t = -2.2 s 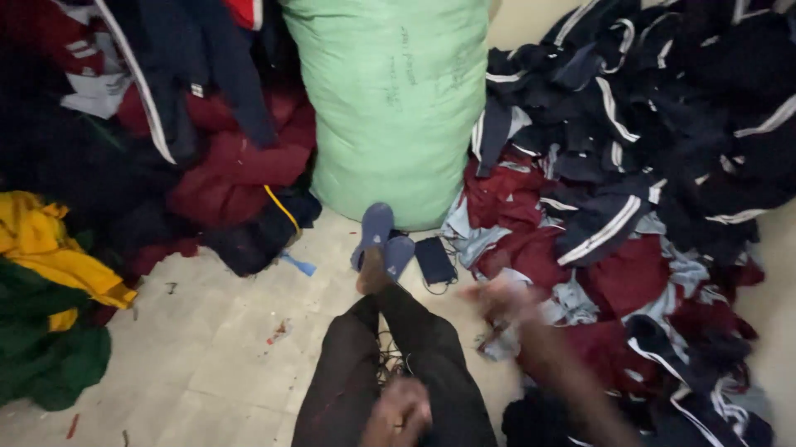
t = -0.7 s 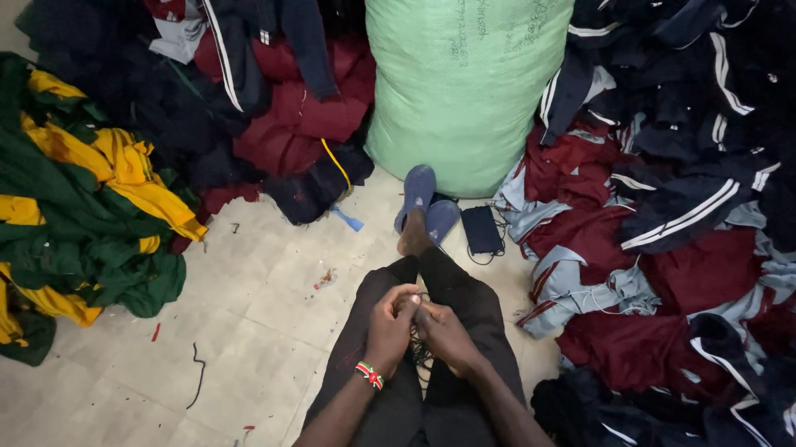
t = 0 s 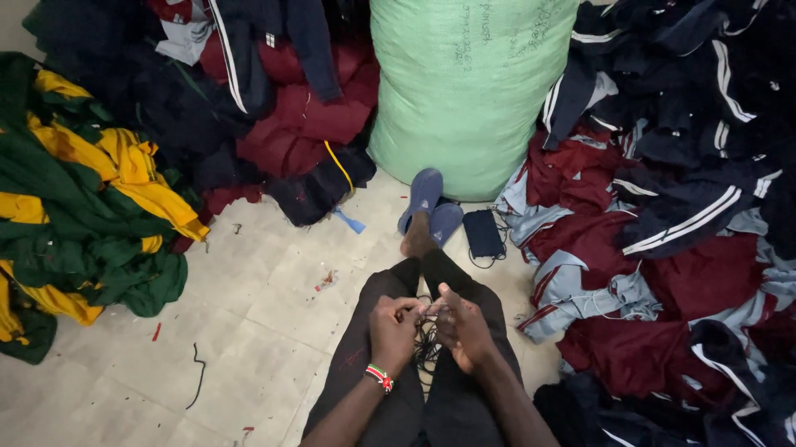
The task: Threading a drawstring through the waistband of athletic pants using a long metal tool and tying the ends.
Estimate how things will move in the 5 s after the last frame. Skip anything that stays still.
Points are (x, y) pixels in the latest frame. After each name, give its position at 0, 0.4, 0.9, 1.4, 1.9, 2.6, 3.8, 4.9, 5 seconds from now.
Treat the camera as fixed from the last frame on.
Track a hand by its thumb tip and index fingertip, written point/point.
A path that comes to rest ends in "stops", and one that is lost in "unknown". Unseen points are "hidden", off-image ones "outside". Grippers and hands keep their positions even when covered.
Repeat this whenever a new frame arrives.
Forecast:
long thin metal threading tool: (429, 304) (436, 291) (443, 287) (438, 289) (436, 292) (433, 297) stops
left hand: (420, 311)/(422, 309) (424, 315)/(428, 316) (421, 321)/(423, 325) (415, 311)/(431, 310) (425, 310)/(434, 315) stops
right hand: (447, 290)/(440, 309) (462, 284)/(450, 301) (445, 294)/(432, 288) (438, 298)/(438, 295) (442, 292)/(439, 293) (440, 291)/(436, 289) (435, 297)/(431, 296) (440, 296)/(438, 290) (440, 296)/(437, 293)

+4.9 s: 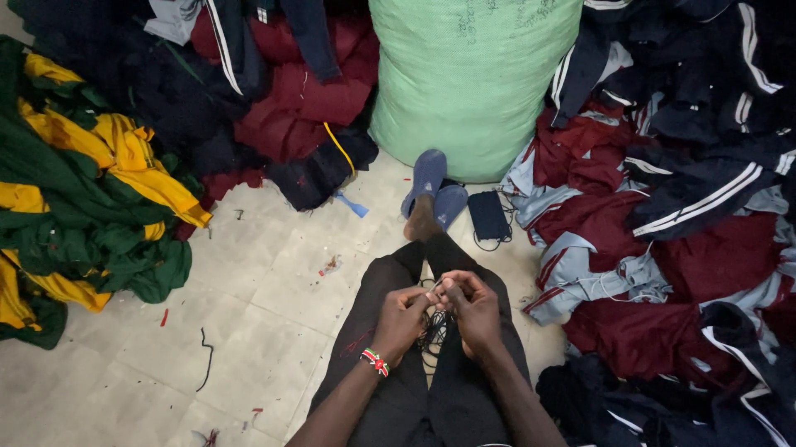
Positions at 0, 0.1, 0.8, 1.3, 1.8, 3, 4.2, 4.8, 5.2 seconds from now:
left hand: (431, 299)/(439, 306) (431, 300)/(439, 306) (432, 301)/(441, 304) (432, 300)/(441, 305) (432, 301)/(442, 305) (429, 301)/(439, 305) (421, 315)/(430, 307) stops
right hand: (447, 282)/(445, 275) (447, 281)/(443, 278) (447, 282)/(443, 283) (446, 281)/(441, 286) (447, 281)/(442, 285) (444, 283)/(439, 285) (439, 292)/(437, 292) (441, 290)/(455, 285) (439, 287)/(445, 283)

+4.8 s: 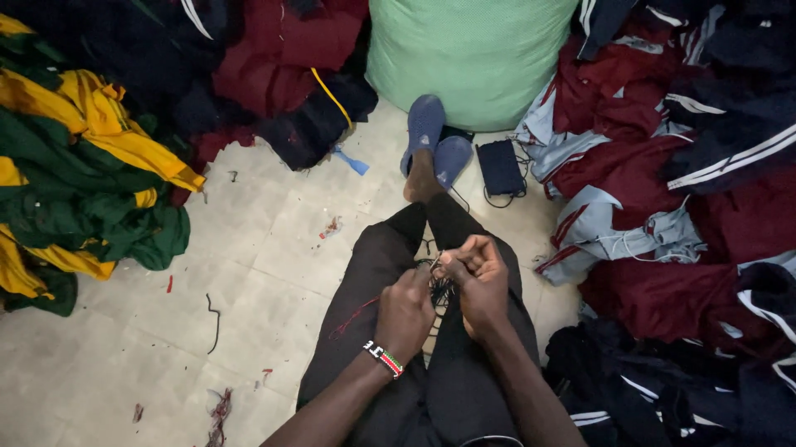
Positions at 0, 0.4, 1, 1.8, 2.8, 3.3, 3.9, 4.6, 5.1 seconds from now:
long thin metal threading tool: (435, 261) (434, 260) (434, 258) hidden hidden (702, 417) (741, 420) outside (677, 422)
black drawstring cord: (439, 294) (438, 294) (440, 295) (431, 322) (561, 302) (530, 304) (527, 303) (517, 296) (557, 314)
navy athletic pants with white stripes: hidden hidden hidden hidden (668, 444) (668, 444) (682, 443) (667, 432) outside
left hand: (424, 285)/(432, 269) (422, 279)/(431, 269) (425, 283)/(434, 272) (431, 284)/(439, 266) (450, 304)/(469, 262) (421, 265)/(432, 262) (438, 267)/(447, 267) (449, 270)/(457, 269) (452, 267)/(458, 272)
right hand: (445, 255)/(460, 249) (442, 253)/(450, 247) (448, 255)/(470, 250) (437, 265)/(445, 269) (464, 315)/(453, 303) (688, 417)/(702, 411) (729, 420)/(693, 415) outside outside

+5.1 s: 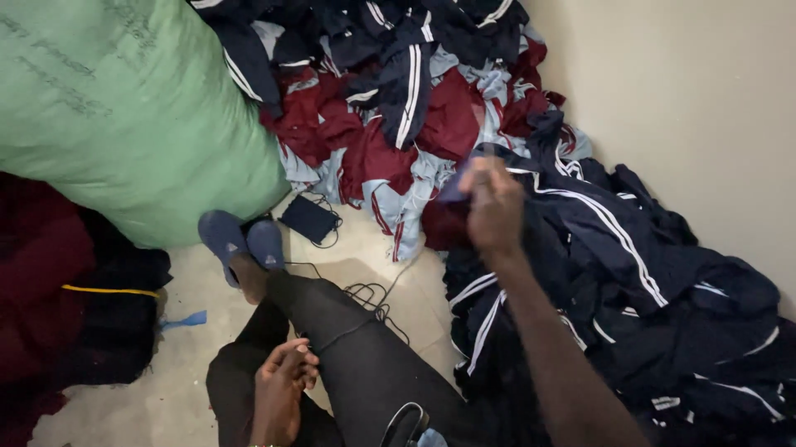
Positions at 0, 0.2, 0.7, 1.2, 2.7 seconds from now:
long thin metal threading tool: (500, 294) (460, 302) (266, 342) (302, 293) (307, 288)
black drawstring cord: (371, 309) (324, 339) (205, 422) (290, 314) (286, 303)
navy athletic pants with white stripes: (485, 273) (404, 250) (208, 397) (245, 379) (263, 382)
left hand: (296, 346)/(307, 344) (266, 346)/(286, 342) (221, 341)/(195, 319) (289, 395)/(277, 362) (282, 385)/(269, 364)
right hand: (479, 174)/(466, 188) (293, 259)/(280, 277) (304, 357)/(320, 390) (309, 311)/(321, 337) (309, 301)/(316, 329)

